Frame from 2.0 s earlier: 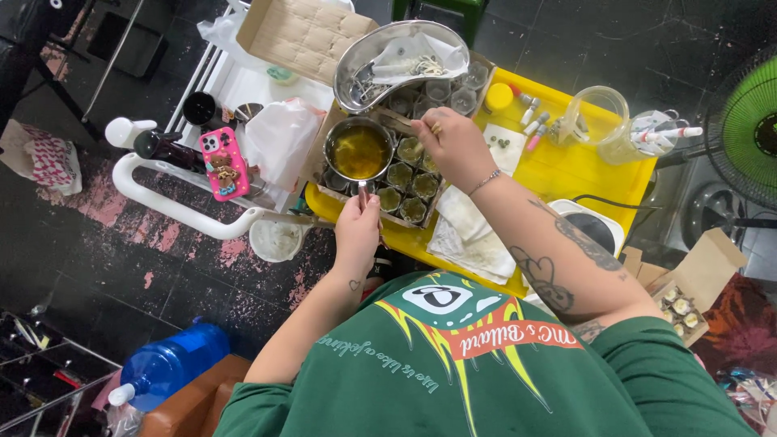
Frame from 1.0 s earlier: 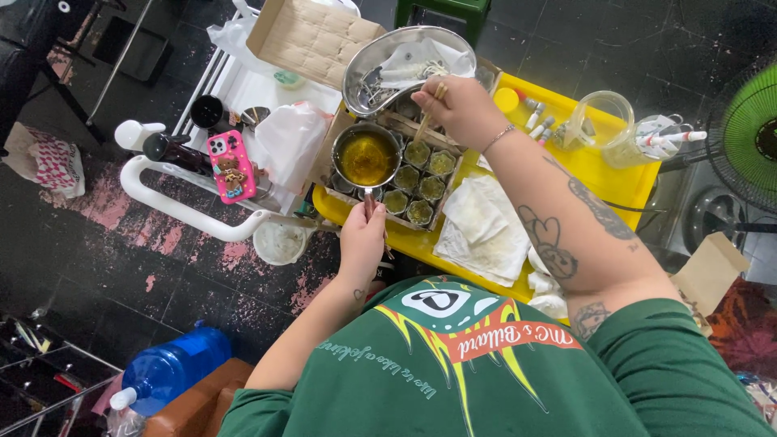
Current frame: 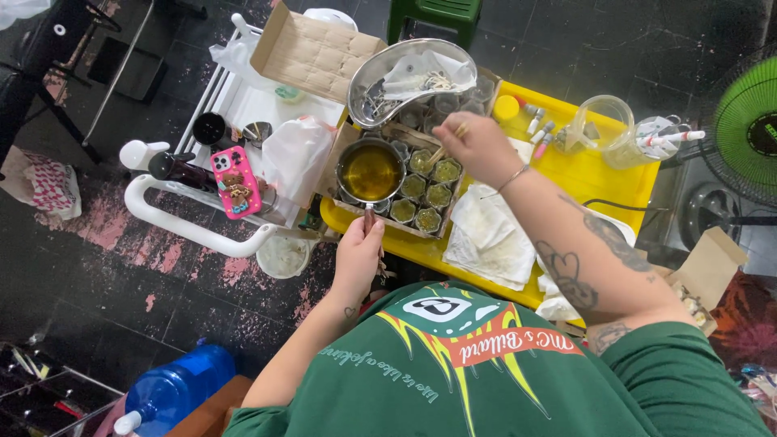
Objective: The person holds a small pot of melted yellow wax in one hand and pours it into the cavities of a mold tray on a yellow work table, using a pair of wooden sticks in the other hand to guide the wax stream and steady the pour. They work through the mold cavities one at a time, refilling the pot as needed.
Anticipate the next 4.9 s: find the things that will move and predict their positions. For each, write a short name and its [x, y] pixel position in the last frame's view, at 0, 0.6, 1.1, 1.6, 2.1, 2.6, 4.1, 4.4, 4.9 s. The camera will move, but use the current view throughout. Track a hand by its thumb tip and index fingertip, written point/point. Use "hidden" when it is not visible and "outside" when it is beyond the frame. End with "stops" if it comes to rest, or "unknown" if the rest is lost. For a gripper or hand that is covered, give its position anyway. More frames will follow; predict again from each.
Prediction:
small steel pot: [370, 172] [366, 169] [372, 169] [378, 167] [373, 173] [352, 169] [338, 170] stops
pair of wooden chopsticks: [446, 144] [434, 155] [440, 160] [434, 168] [448, 171] [458, 170] [470, 191] [473, 200] [434, 216]
left hand: [379, 223]/[384, 227] [364, 221]/[368, 227] [353, 216]/[358, 223] [349, 212]/[354, 217] [340, 216]/[337, 223] [336, 219]/[342, 220] stops
right hand: [436, 131]/[450, 146] [421, 146]/[431, 153] [436, 151]/[449, 161] [428, 161]/[434, 164] [444, 163]/[451, 174] [458, 163]/[462, 177] [506, 186]/[492, 193] [515, 202]/[499, 204] [439, 260]/[434, 250]

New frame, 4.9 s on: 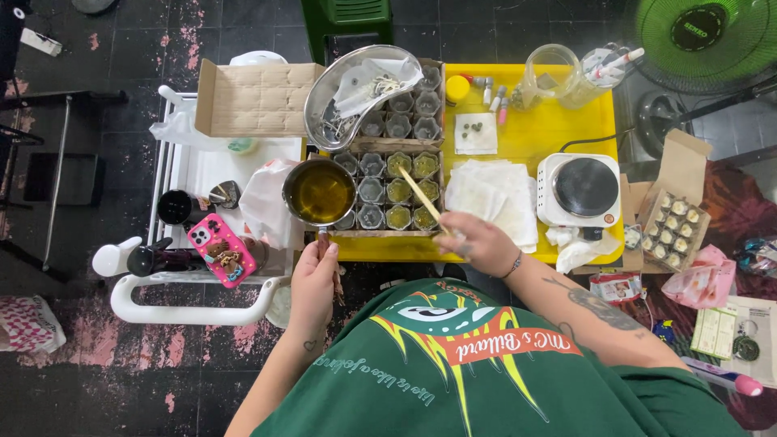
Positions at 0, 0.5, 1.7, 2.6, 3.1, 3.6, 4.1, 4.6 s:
small steel pot: [321, 192] [319, 195] [324, 200] [323, 191] [324, 197] [349, 193] [376, 171] [365, 172]
pair of wooden chopsticks: [429, 204] [425, 211] [421, 212] [421, 212] [427, 215] [432, 218] [461, 237] [465, 243]
steel kidney dish with wicks: [358, 91] [358, 91] [358, 85] [384, 94] stops
left hand: [333, 247]/[339, 246] [332, 250]/[339, 246] [335, 255]/[342, 253] [331, 245]/[337, 246] [330, 252]/[335, 248] [343, 249]/[348, 244] [354, 222]/[354, 224] [347, 221]/[346, 224]
right hand: [448, 243]/[440, 235] [447, 242]/[422, 237] [390, 101]/[388, 104] [445, 233]/[429, 226] [460, 254]/[432, 255] [451, 249]/[430, 246] [462, 263]/[455, 251] [464, 264]/[461, 256]

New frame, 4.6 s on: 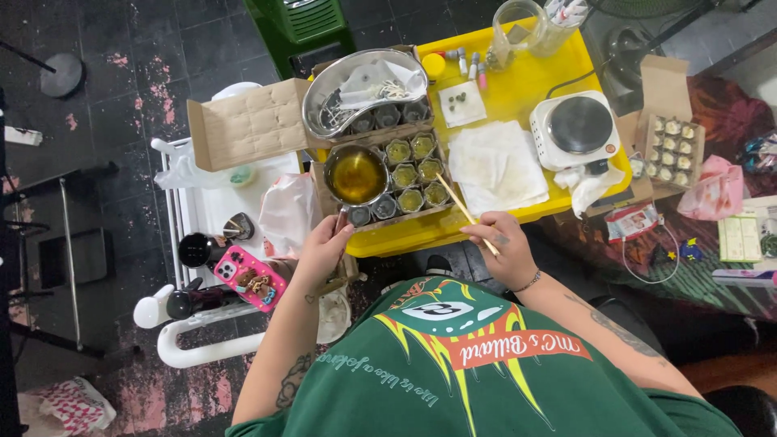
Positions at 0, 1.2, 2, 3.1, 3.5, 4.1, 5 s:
small steel pot: [356, 175] [343, 192] [343, 190] [333, 186] [330, 186] stops
pair of wooden chopsticks: [467, 215] [463, 202] [464, 201] [397, 203] [387, 198] [384, 176] [385, 183]
left hand: [351, 227]/[350, 230] [338, 244]/[337, 239] [338, 242]/[337, 237] [330, 237]/[336, 235] [328, 238]/[334, 235] [328, 240]/[335, 237] [326, 242]/[331, 242]
right hand: [473, 237]/[467, 229] [469, 225]/[463, 219] [471, 225]/[464, 218] [396, 212]/[397, 205] [383, 198]/[387, 195] [376, 167]/[382, 166] [377, 178]/[383, 179]

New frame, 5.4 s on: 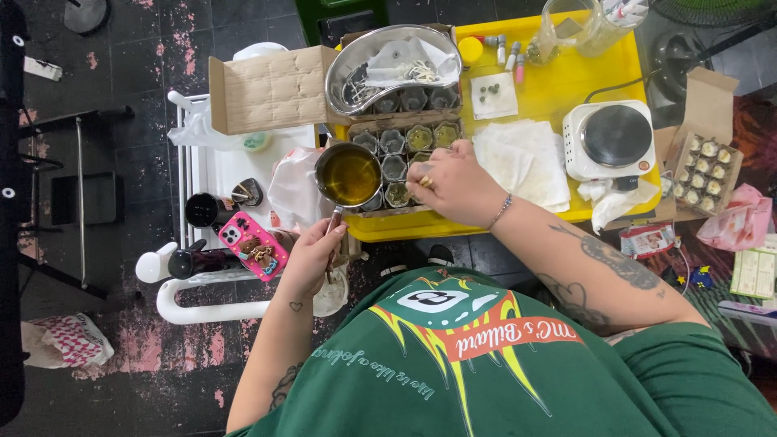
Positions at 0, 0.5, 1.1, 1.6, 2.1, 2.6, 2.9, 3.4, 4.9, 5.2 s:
pair of wooden chopsticks: [415, 188] [419, 196] [426, 194] [409, 179] [405, 172] [403, 174] [401, 172] [398, 176] [405, 183] [410, 180]
right hand: [410, 190]/[415, 188] [420, 199]/[421, 198] [422, 195]/[425, 195] [401, 178]/[407, 179] [395, 164]/[400, 162] [396, 167]/[398, 165] [392, 168]/[396, 166] [389, 170]/[393, 168] [398, 185]/[403, 185] [404, 185]/[409, 184]

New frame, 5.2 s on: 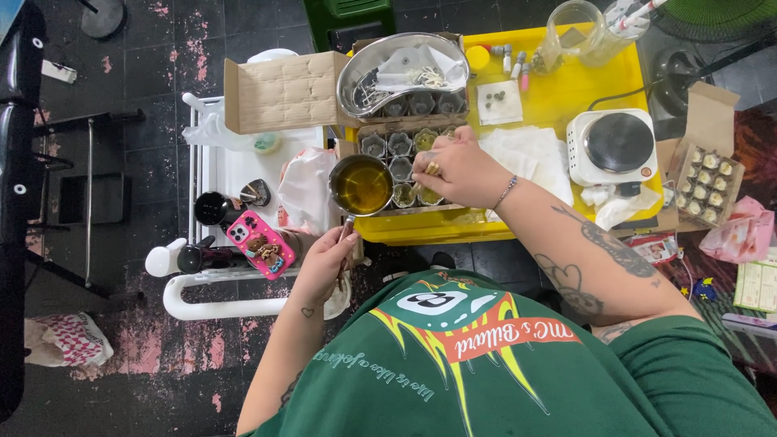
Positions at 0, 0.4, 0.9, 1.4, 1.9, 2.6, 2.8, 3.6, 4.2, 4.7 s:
small steel pot: [362, 186] [363, 185] [363, 185] [364, 185] [366, 186] [363, 183] [364, 174] [362, 152] [361, 152] [352, 155]
pair of wooden chopsticks: [421, 178] [421, 188] [435, 182] [441, 179] [425, 176] [428, 170] [450, 163] [460, 187] [436, 164] [422, 161]
left hand: [353, 236]/[358, 235] [354, 235]/[360, 236] [355, 235]/[361, 235] [356, 235]/[362, 236] [357, 235]/[363, 234] [355, 233]/[360, 233] [359, 222]/[365, 220] [373, 201]/[374, 205] [370, 200]/[374, 199] [362, 203]/[366, 201]
right hand: [416, 183]/[420, 183] [420, 198]/[428, 197] [435, 181]/[438, 180] [441, 168]/[444, 174] [425, 167]/[428, 171] [428, 156]/[432, 160] [459, 148]/[458, 155] [472, 178]/[471, 183] [443, 166]/[444, 166] [425, 159]/[427, 161]

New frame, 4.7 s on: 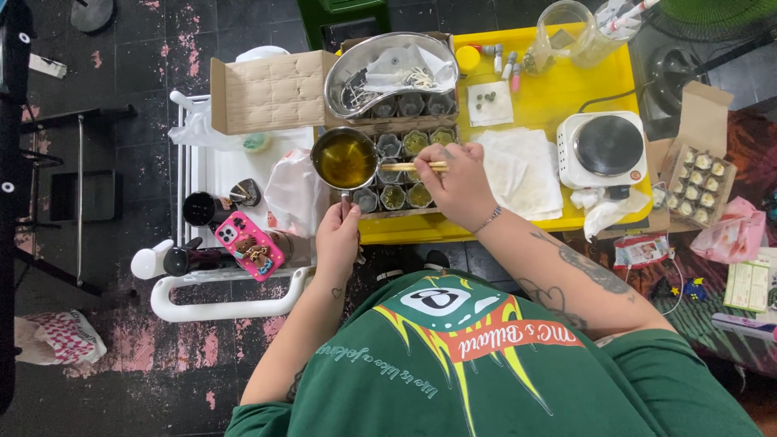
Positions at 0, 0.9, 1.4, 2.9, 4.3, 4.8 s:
right hand: [417, 165]/[419, 167] [395, 164]/[399, 163] [400, 166]/[403, 164] [415, 171]/[418, 170] [412, 171]/[418, 172] [409, 177]/[412, 175]

